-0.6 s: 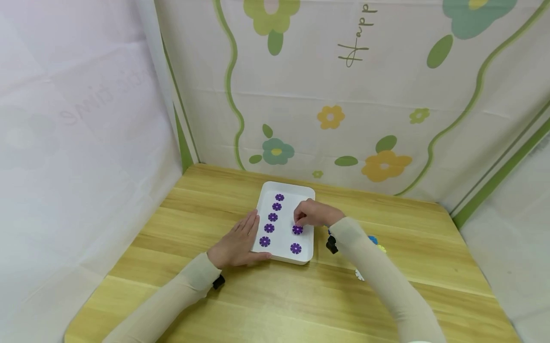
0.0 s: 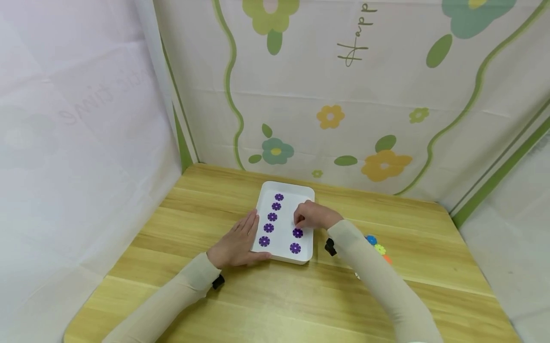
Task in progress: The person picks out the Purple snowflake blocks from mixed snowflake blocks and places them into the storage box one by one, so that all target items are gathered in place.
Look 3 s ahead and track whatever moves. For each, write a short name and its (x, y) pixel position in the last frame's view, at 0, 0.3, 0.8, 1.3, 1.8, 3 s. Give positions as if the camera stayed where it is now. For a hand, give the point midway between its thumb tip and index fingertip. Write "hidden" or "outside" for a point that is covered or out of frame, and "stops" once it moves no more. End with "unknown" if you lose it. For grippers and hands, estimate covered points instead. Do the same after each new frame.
purple snowflake block: (361, 239) (361, 239) (361, 239) (361, 239) (362, 238) (351, 226)
right hand: (297, 229) (313, 222) (353, 227) (362, 241) (360, 242) (354, 225)

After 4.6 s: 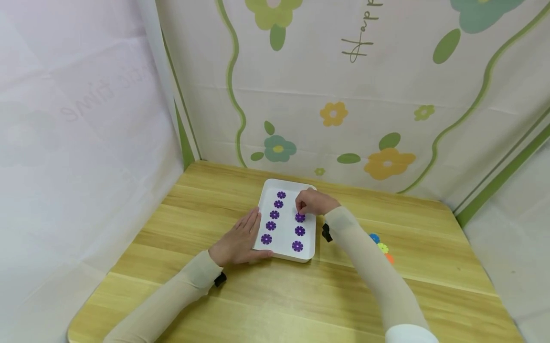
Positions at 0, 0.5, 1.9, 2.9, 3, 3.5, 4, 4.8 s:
purple snowflake block: hidden hidden (362, 250) (361, 247) (359, 243) (346, 221) (319, 202) (301, 208)
right hand: (300, 215) (301, 215) (362, 252) (361, 247) (361, 244) (348, 221) (322, 203) (302, 205)

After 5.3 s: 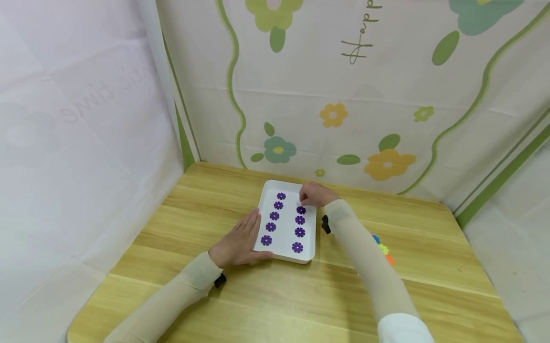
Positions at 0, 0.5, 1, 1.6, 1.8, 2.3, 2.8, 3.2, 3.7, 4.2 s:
purple snowflake block: (372, 249) (372, 249) (372, 249) (372, 249) (372, 248) (371, 246) (364, 234) (351, 218) (329, 205) (306, 198)
right hand: (302, 205) (325, 208) (362, 236) (370, 255) (370, 256) (370, 253) (366, 236) (354, 219) (331, 205) (309, 197)

